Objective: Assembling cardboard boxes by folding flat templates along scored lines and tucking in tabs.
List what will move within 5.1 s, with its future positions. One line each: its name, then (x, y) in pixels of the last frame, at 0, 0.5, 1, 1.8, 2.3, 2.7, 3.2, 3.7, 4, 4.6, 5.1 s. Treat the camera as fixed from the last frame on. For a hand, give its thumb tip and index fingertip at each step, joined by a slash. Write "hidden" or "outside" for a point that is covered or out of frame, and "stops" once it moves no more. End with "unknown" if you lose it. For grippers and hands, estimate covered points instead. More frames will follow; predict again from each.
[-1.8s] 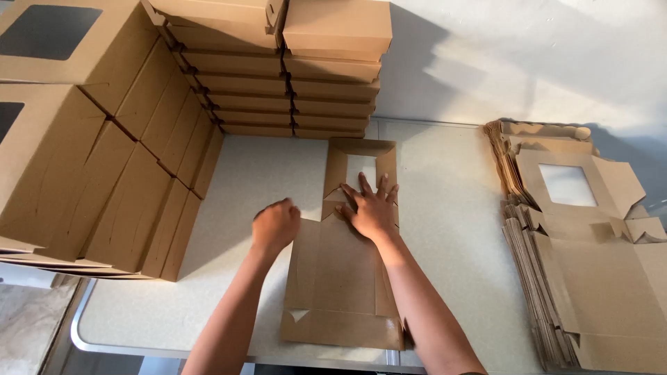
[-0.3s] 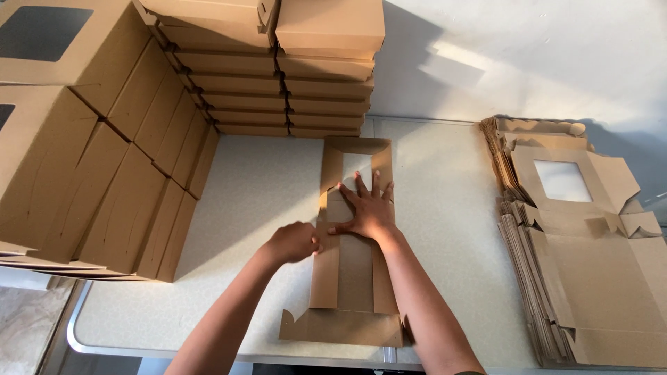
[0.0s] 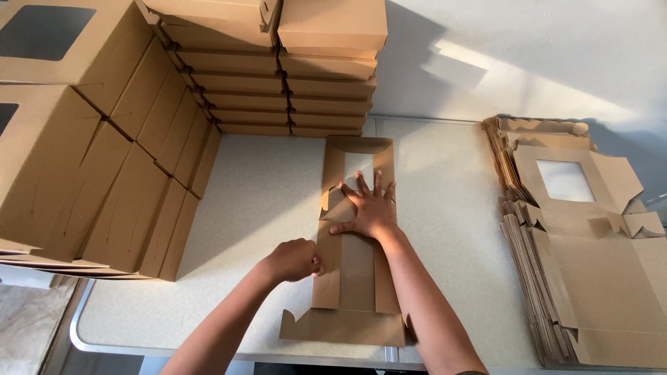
left hand: (318, 270)/(317, 276) (312, 307)/(310, 315) (306, 319)/(305, 323) (317, 318)/(318, 322) (302, 330)/(308, 333) (303, 344)/(301, 342) (306, 330)/(307, 329) (295, 280)/(296, 285) (341, 247)/(336, 251) (390, 285)/(398, 263) (393, 293)/(407, 269)
right hand: (327, 233)/(341, 186) (330, 231)/(340, 184) (329, 231)/(340, 184) (325, 296)/(319, 275) (334, 340)/(338, 303) (337, 340)/(342, 300) (335, 334)/(341, 302) (376, 252)/(379, 260) (442, 291)/(424, 299) (400, 329)/(411, 338) (401, 306)/(406, 316)

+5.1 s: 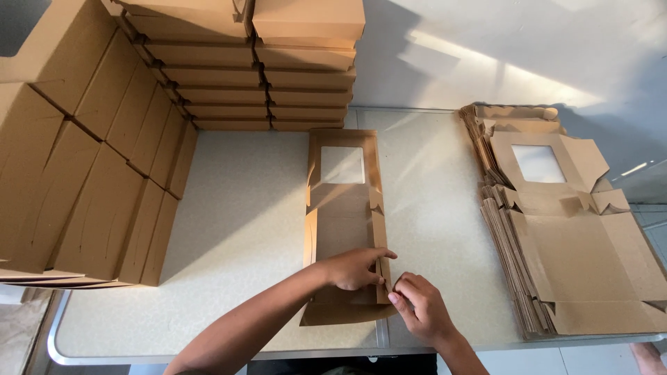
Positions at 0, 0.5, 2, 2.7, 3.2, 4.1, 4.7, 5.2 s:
left hand: (382, 281)/(395, 256) (369, 280)/(410, 241) (330, 241)/(325, 241) (322, 232)/(325, 231) (324, 235)/(324, 237) (341, 263)/(337, 260) (306, 214)/(299, 197) (351, 254)/(345, 234)
right hand: (391, 292)/(396, 302) (396, 292)/(385, 270) (373, 281)/(374, 271) (315, 299)/(321, 309) (309, 294)/(317, 304) (355, 270)/(361, 272) (397, 196)/(390, 179) (387, 212)/(378, 190)

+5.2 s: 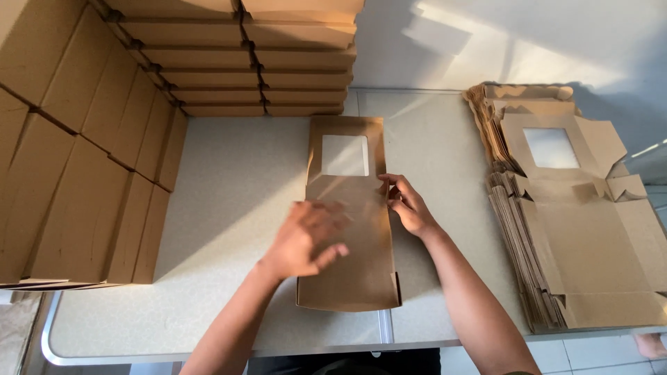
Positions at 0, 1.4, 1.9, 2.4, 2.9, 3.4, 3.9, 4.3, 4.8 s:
brown cardboard box with window: (349, 211) (343, 212) (348, 213) (337, 206) (326, 207) (323, 210) (322, 209) (315, 201) (340, 193)
left hand: (352, 251)/(346, 229) (303, 200)/(291, 180) (304, 208)/(306, 201) (283, 204)/(293, 189) (275, 195)/(282, 180) (274, 195)/(278, 180) (272, 192)/(275, 178) (258, 185)/(260, 172) (278, 187)/(282, 176)
right hand: (389, 202)/(380, 179) (371, 216)/(373, 203) (374, 215)/(377, 206) (385, 202)/(369, 200) (370, 219)/(360, 221) (367, 229)/(359, 232) (355, 242)/(349, 235) (342, 251)/(348, 213) (394, 210)/(369, 189)

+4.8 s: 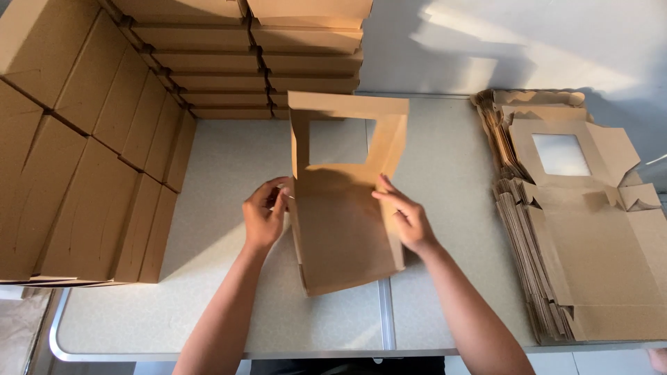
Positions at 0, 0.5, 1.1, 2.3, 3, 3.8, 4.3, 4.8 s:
brown cardboard box with window: (344, 198) (378, 200) (373, 200) (366, 205) (352, 203) (355, 207) (351, 213) (348, 211)
left hand: (283, 191)/(286, 180) (314, 219)/(321, 196) (325, 224)/(316, 203) (325, 214)/(324, 221) (297, 201)/(298, 198) (307, 202)/(297, 173) (301, 200)/(298, 172) (299, 199)/(300, 169)
right hand: (398, 216)/(373, 194) (426, 204)/(409, 177) (421, 207)/(403, 183) (405, 212)/(391, 194) (400, 200)/(411, 179) (400, 200)/(400, 170) (403, 205)/(399, 180) (390, 204)/(394, 170)

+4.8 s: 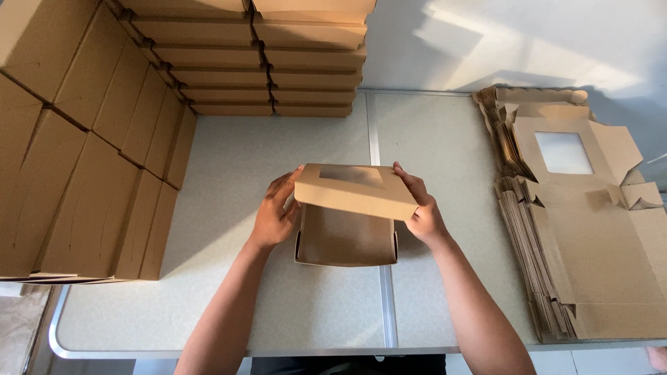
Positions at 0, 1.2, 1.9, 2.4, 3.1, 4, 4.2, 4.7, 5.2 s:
brown cardboard box with window: (350, 208) (338, 201) (373, 202) (363, 200) (347, 191) (331, 185) (331, 185) (332, 186) (336, 182)
left hand: (300, 197)/(302, 166) (274, 194)/(296, 165) (305, 212)/(316, 179) (328, 226)/(309, 176) (303, 206)/(301, 171) (288, 190)/(292, 170) (290, 191)/(295, 171) (290, 192)/(294, 171) (294, 196)/(296, 172)
right hand: (392, 202)/(396, 168) (377, 235)/(386, 170) (443, 193)/(413, 165) (403, 201)/(399, 171) (393, 219)/(390, 175) (373, 236)/(378, 181) (368, 231)/(377, 180) (366, 241)/(378, 182) (367, 241)/(379, 184)

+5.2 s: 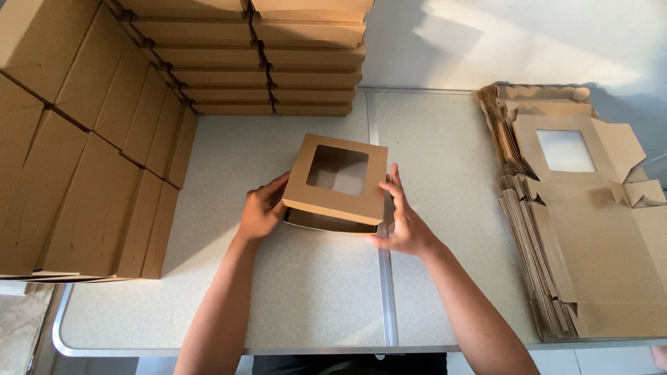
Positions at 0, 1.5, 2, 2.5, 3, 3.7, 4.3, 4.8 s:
brown cardboard box with window: (336, 182) (355, 171) (354, 169) (353, 168) (351, 168) (350, 170) (350, 171) (333, 176)
left hand: (293, 196)/(295, 172) (334, 232)/(315, 183) (326, 222)/(321, 183) (323, 217)/(325, 186) (317, 213)/(323, 187) (322, 216)/(321, 189) (320, 212)/(323, 197) (339, 221)/(346, 207)
right hand: (367, 241)/(379, 184) (400, 207)/(401, 173) (391, 206)/(396, 179) (389, 205)/(394, 185) (387, 203)/(389, 190) (387, 203)/(389, 191) (384, 209)/(387, 194) (368, 218)/(368, 203)

